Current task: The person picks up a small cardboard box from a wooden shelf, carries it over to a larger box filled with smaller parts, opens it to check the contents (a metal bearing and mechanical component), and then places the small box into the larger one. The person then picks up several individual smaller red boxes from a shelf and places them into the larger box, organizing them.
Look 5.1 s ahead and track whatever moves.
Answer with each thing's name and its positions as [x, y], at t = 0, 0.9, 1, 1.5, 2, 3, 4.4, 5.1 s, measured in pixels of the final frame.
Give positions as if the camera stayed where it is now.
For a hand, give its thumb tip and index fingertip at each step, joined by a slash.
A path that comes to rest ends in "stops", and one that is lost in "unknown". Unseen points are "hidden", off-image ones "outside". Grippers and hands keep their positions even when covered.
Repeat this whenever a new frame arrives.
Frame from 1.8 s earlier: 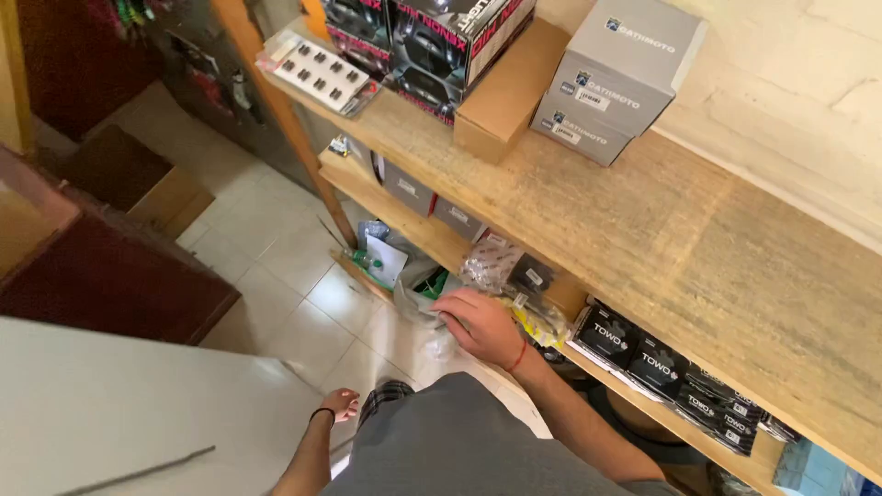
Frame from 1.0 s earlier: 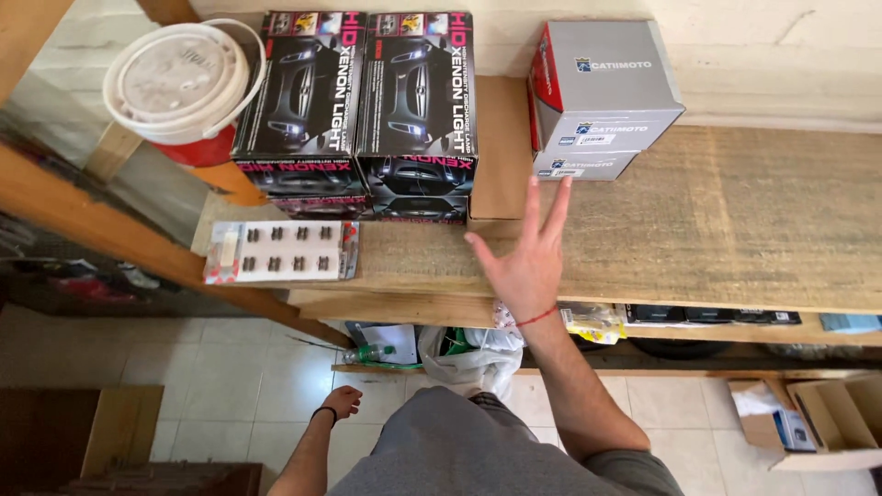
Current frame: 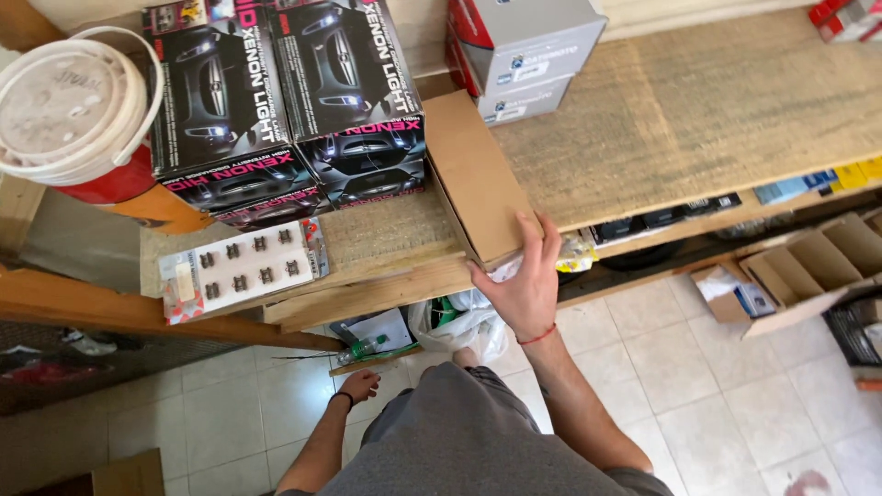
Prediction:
long brown cardboard box: [478, 179] [688, 251] [719, 267] [819, 358] outside outside outside outside
left hand: [385, 371]/[385, 375] [438, 360]/[435, 363] [469, 352]/[466, 355] [830, 360]/outside outside outside outside outside
right hand: [471, 266]/[519, 213] [747, 345]/[791, 313] [787, 362]/[823, 323] outside outside outside outside outside

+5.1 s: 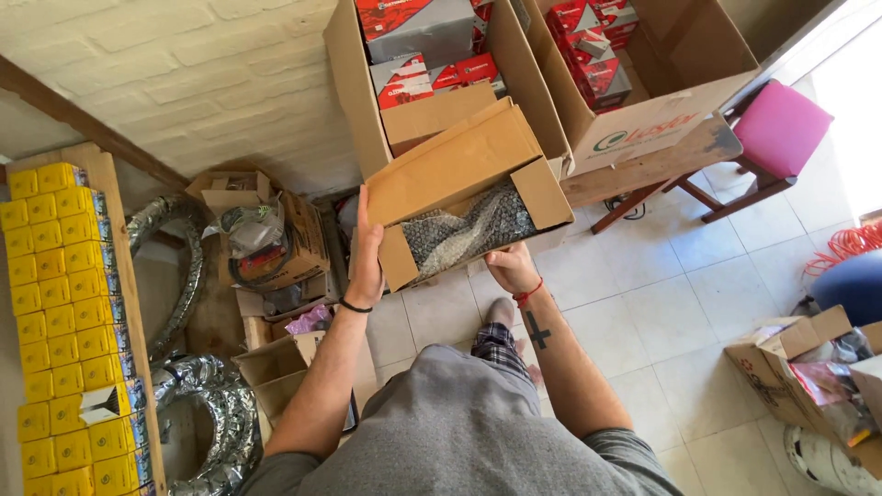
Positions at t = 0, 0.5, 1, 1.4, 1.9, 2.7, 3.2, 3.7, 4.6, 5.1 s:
long brown cardboard box: [466, 200] [436, 117] [447, 92] [444, 83] [443, 91] [439, 92] [438, 84] [438, 72] [441, 81] [439, 62]
bubble-wrapped metal part: [434, 237] [434, 237] [434, 237] [434, 237] [434, 237] [434, 237] [434, 237] [401, 93] [425, 3] [404, 44]
left hand: [379, 219]/[361, 182] [382, 127]/[349, 103] [400, 76]/[374, 61] [389, 78]/[390, 79] [375, 68]/[376, 101] [416, 110]/[411, 69] [370, 114]/[388, 82] [372, 106]/[365, 52] [376, 112]/[364, 63] [389, 81]/[384, 32]
right hand: [492, 263]/[496, 236] [520, 126]/[526, 84] [491, 90]/[508, 52] [488, 74]/[505, 63] [514, 64]/[509, 44] [499, 96]/[494, 68] [484, 87]/[474, 73] [404, 120]/[415, 94] [430, 30]/[439, 4] [406, 91]/[407, 57]

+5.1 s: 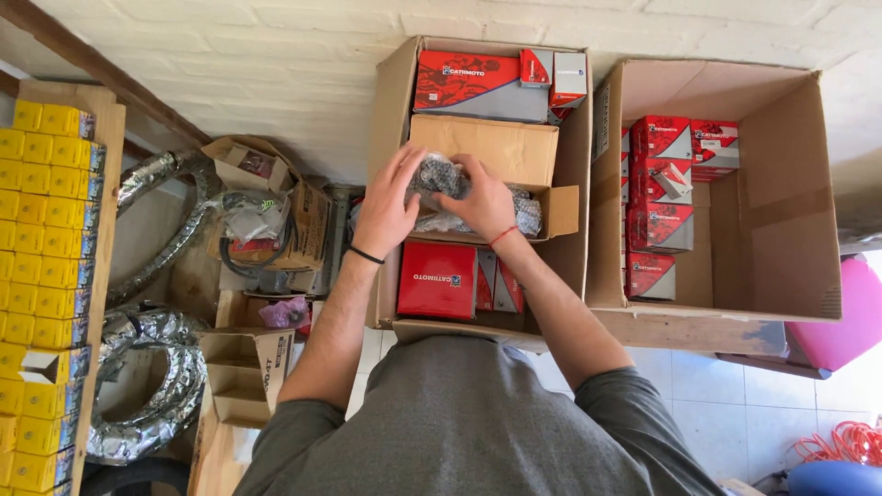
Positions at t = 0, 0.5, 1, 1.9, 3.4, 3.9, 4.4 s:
long brown cardboard box: [482, 179] [481, 182] [479, 182] [479, 182] [476, 183] [478, 182] [481, 210]
bubble-wrapped metal part: [438, 180] [441, 198] [450, 199] [456, 200] [486, 212] stops
bubble-wrapped metal part: [521, 212] [521, 212] [501, 214] [519, 200] [512, 221] stops
left hand: [415, 192]/[425, 147] [417, 209]/[422, 178] [424, 207]/[427, 202] [424, 200]/[422, 183] [394, 190]/[380, 175] [433, 150]/[433, 132] [444, 198]/[443, 193]
right hand: [434, 199]/[450, 160] [441, 210]/[452, 181] [509, 228]/[515, 201] [527, 192]/[536, 166] [537, 229]/[530, 221] [527, 247]/[526, 234] [576, 227]/[573, 224]

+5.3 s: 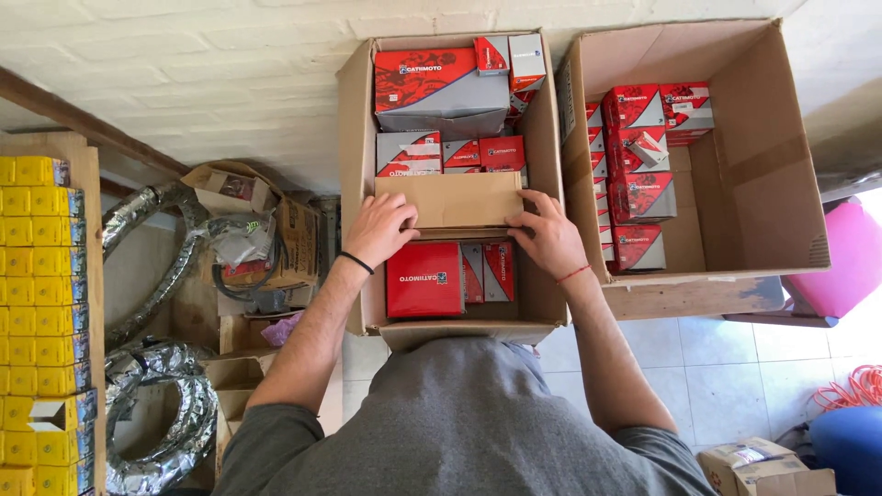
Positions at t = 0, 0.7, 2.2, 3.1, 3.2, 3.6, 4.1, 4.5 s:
left hand: [417, 236]/[405, 230] [424, 227]/[415, 214] [415, 242]/[421, 187] [390, 460]/[385, 460] [423, 493]/[423, 489] outside outside outside
right hand: [511, 233]/[512, 222] [498, 238]/[509, 194] [536, 232]/[547, 212] [523, 248]/[515, 244] [486, 276]/[475, 279] [408, 444]/[411, 442] [450, 418]/[453, 409] [403, 488]/[407, 476]

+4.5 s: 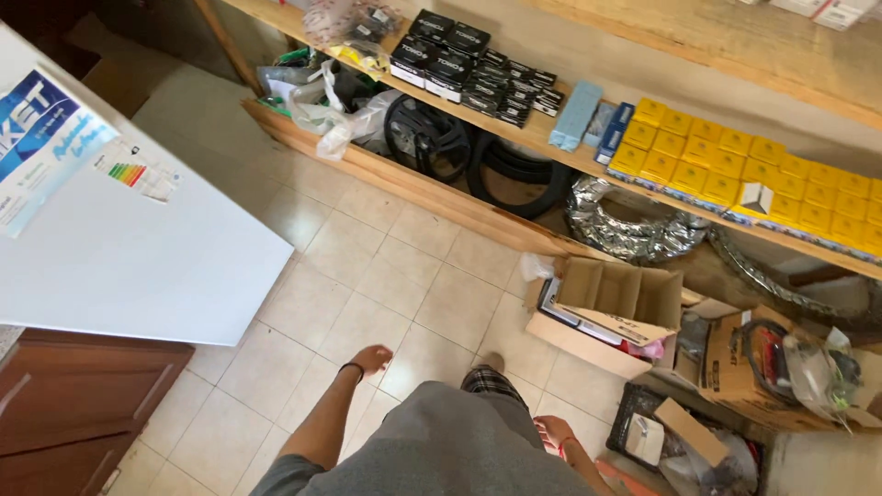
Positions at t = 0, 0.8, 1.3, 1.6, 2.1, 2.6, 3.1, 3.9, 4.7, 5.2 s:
small red and grey box: hidden outside outside outside outside outside outside [530, 12] [567, 190] [583, 332]
left hand: [395, 354]/[397, 356] [385, 286]/[383, 289] [405, 167]/[405, 173] [403, 143]/[403, 150] [418, 146]/[417, 154] [441, 123]/[443, 133] [429, 131]/[434, 138] [463, 82]/[477, 83] [544, 157]/[576, 138] [600, 291]/[609, 323]
right hand: [533, 415]/[532, 418] [518, 262]/[516, 265] [506, 119]/[503, 114] [539, 9]/outside outside outside outside outside [549, 198]/[591, 202] [559, 309]/[615, 337]

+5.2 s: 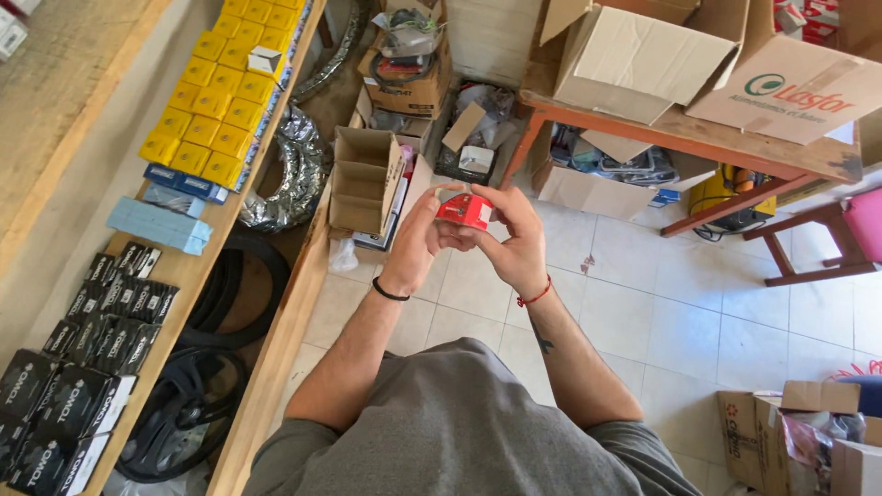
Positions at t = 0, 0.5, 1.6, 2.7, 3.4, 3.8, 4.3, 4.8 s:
small red and grey box: [464, 211] [545, 171] [687, 42] outside outside outside [784, 18] [776, 32]
left hand: [432, 197]/[456, 189] [517, 168]/[541, 181] [677, 40]/[683, 24] outside outside outside outside outside
right hand: [458, 232]/[478, 183] [526, 184]/[555, 148] [709, 47]/[691, 61] [825, 10]/outside outside outside [780, 26]/[786, 25] [779, 49]/[773, 28]

